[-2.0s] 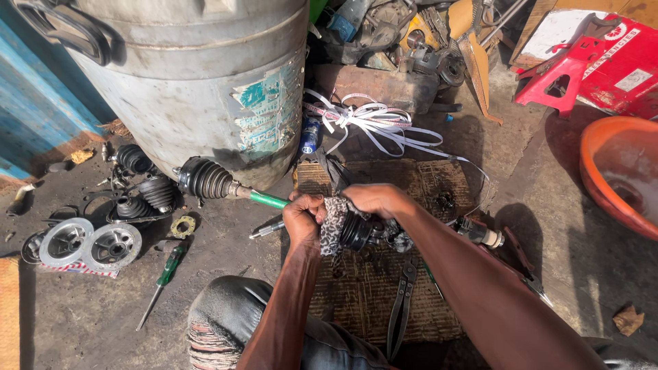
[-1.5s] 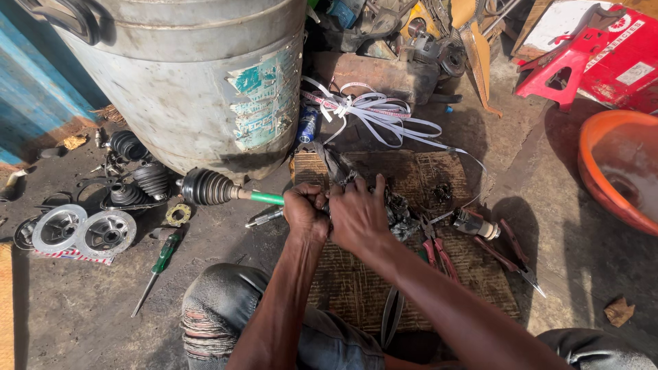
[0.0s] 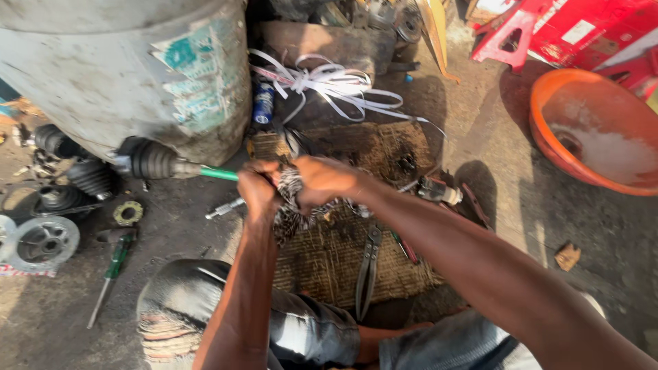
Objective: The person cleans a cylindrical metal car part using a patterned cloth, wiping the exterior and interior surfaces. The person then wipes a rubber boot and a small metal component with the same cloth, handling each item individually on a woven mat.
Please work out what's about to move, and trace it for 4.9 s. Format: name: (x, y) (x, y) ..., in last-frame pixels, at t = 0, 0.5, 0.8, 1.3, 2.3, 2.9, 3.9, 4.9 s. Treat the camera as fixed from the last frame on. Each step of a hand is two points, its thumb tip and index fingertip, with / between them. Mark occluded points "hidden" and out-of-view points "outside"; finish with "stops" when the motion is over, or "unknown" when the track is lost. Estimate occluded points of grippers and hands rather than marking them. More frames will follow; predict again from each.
drive axle with green shaft and black rubber boots: (234, 176) (236, 174) (242, 174) (246, 175) (255, 173) (248, 185) (257, 178) (259, 183)
leopard-print cloth: (290, 200) (302, 203) (299, 203) (321, 198) (369, 162) (327, 171) (350, 178) (337, 199)
left hand: (265, 162)/(265, 168) (270, 163)/(258, 174) (272, 151)/(273, 155) (283, 158)/(271, 173) (292, 159)/(275, 174) (279, 164)/(267, 182) (280, 158)/(269, 172) (285, 165)/(275, 177)
right hand: (306, 210)/(304, 169) (316, 211)/(314, 174) (320, 206)/(313, 172) (327, 204)/(329, 188) (365, 149)/(380, 143) (330, 178)/(322, 163) (341, 181)/(342, 164) (331, 213)/(322, 207)

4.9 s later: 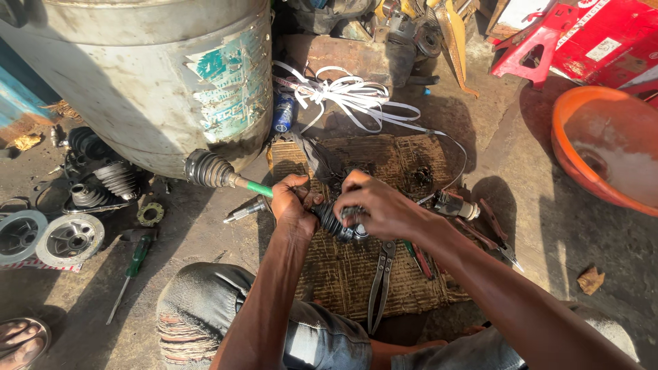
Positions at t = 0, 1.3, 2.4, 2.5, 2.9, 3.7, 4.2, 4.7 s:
drive axle with green shaft and black rubber boots: (276, 193) (277, 197) (269, 202) (265, 198) (262, 201) (271, 210) (268, 210) (262, 208)
leopard-print cloth: (352, 213) (351, 233) (353, 218) (355, 226) (349, 205) (350, 187) (357, 199) (355, 199)
left hand: (301, 176)/(291, 188) (294, 177)/(284, 193) (285, 180)/(275, 194) (282, 177)/(273, 191) (277, 177)/(270, 188) (284, 182)/(275, 199) stops
right hand: (345, 226)/(337, 220) (355, 199)/(350, 200) (340, 181)/(344, 186) (343, 182)/(345, 185) (351, 223)/(355, 215) (348, 191)/(344, 183) (351, 204)/(345, 185) (346, 206)/(346, 190)

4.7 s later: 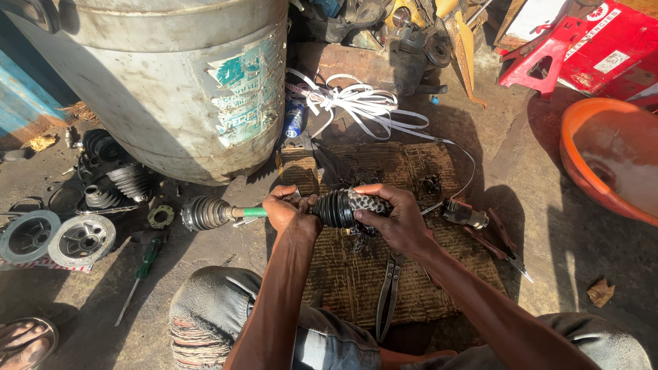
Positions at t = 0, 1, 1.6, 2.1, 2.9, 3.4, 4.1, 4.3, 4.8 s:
drive axle with green shaft and black rubber boots: (273, 212) (279, 208) (280, 208) (314, 193) (339, 200) (346, 188) (338, 186) (339, 187) (354, 186)
leopard-print cloth: (366, 206) (366, 213) (366, 211) (389, 166) (355, 152) (386, 133) (417, 112) (377, 147) (387, 143)
left hand: (291, 189)/(283, 200) (296, 188)/(288, 197) (296, 187)/(288, 202) (325, 177)/(338, 176) (381, 186)/(367, 144) (389, 171)/(384, 129) (369, 173)/(363, 131) (370, 175)/(364, 129) (409, 168)/(383, 128)
right hand: (357, 211)/(357, 196) (354, 222)/(352, 204) (356, 221)/(353, 201) (380, 174)/(370, 144) (360, 169)/(337, 131) (384, 147)/(380, 113) (438, 105)/(428, 90) (375, 198)/(380, 134) (398, 181)/(407, 164)

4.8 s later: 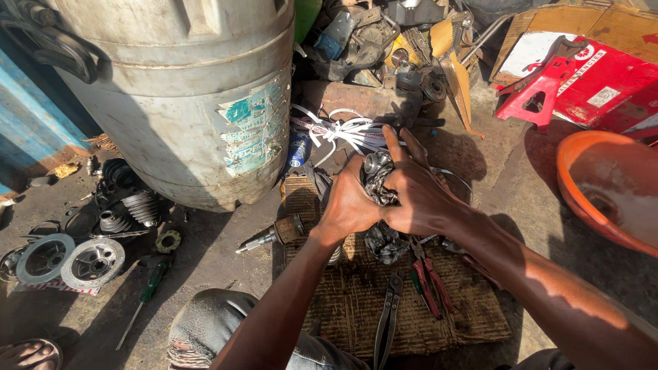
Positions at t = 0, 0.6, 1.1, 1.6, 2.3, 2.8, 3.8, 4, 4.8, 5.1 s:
drive axle with green shaft and black rubber boots: (347, 218) (355, 220) (338, 233) (332, 219) (333, 221) (331, 214) (325, 208) (324, 211) (328, 217) (331, 216)
leopard-print cloth: (378, 179) (375, 185) (384, 210) (368, 189) (377, 191) (408, 173) (404, 160) (373, 159) (344, 182) (333, 170)
left hand: (398, 202)/(374, 166) (388, 193)/(368, 170) (353, 236)/(365, 201) (360, 203)/(355, 168) (371, 204)/(360, 172) (364, 186)/(336, 158) (352, 189)/(337, 152) (355, 194)/(349, 158) (366, 195)/(350, 164) (353, 185)/(345, 174)
right hand: (389, 214)/(398, 198) (374, 209)/(385, 202) (401, 196)/(380, 198) (364, 202)/(368, 174) (391, 203)/(376, 182) (427, 171)/(420, 180) (406, 164)/(403, 156) (375, 189)/(373, 177) (362, 202)/(352, 187) (316, 181)/(325, 161)

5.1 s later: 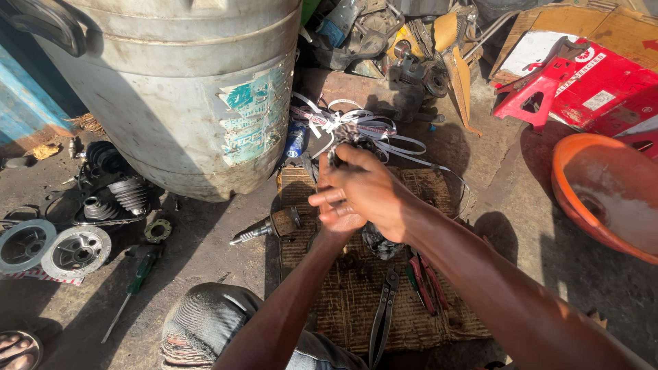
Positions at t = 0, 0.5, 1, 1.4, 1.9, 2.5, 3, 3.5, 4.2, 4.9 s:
drive axle with green shaft and black rubber boots: (337, 208) (320, 199) (323, 214) (341, 202) (327, 196) (327, 205) (345, 203) (349, 212) (343, 214) (351, 213)
leopard-print cloth: (344, 159) (296, 151) (314, 183) (321, 176) (329, 176) (337, 176) (398, 163) (518, 122) (379, 179) (384, 218)
left hand: (362, 176)/(352, 164) (324, 177)/(320, 161) (331, 199)/(324, 199) (343, 178)/(349, 171) (339, 176)/(334, 164) (338, 197)/(325, 153) (362, 206)/(365, 156) (358, 211)/(369, 160) (381, 203)/(355, 154) (366, 211)/(361, 163)
right hand: (328, 171)/(335, 150) (314, 200)/(282, 172) (350, 201)/(309, 199) (327, 185)/(299, 129) (268, 159)/(283, 98) (384, 176)/(343, 171) (450, 141)/(433, 136) (585, 43)/(565, 37) (388, 190)/(380, 166) (385, 174)/(378, 159)

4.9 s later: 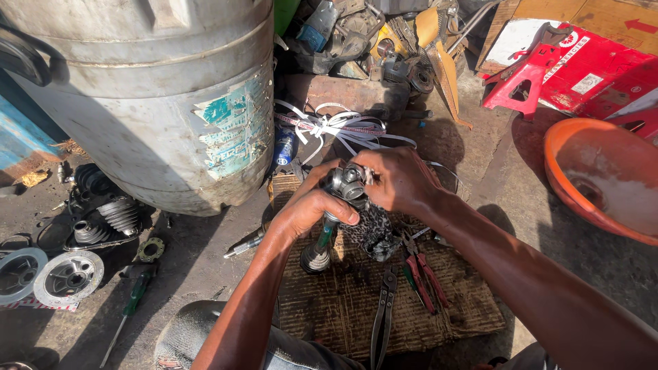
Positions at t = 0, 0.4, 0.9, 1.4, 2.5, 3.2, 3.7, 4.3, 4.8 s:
drive axle with green shaft and black rubber boots: (331, 221) (325, 209) (263, 260) (259, 304) (253, 303) stops
leopard-print cloth: (370, 221) (401, 155) (473, 225) (461, 229) (391, 230) (407, 215) (314, 213) (283, 201) (285, 205)
crumpled grease-stained plastic wrap: (383, 248) (383, 248) (383, 248) (383, 248) (383, 248) (383, 248) (383, 248) (374, 227) (359, 162)
left hand: (352, 216)/(346, 166) (359, 200)/(322, 175) (318, 253)/(311, 246) (287, 290)/(282, 281) (369, 213)/(369, 218) (349, 212)/(349, 210) (318, 204)/(335, 203) (275, 204)/(289, 202) (283, 205)/(295, 204)
right hand: (369, 177)/(360, 162) (421, 150)/(419, 116) (485, 205)/(476, 189) (473, 206)/(462, 196) (432, 217)/(424, 202) (433, 196)/(428, 169) (412, 220)/(405, 214) (397, 224)/(396, 225) (372, 150)/(366, 142)

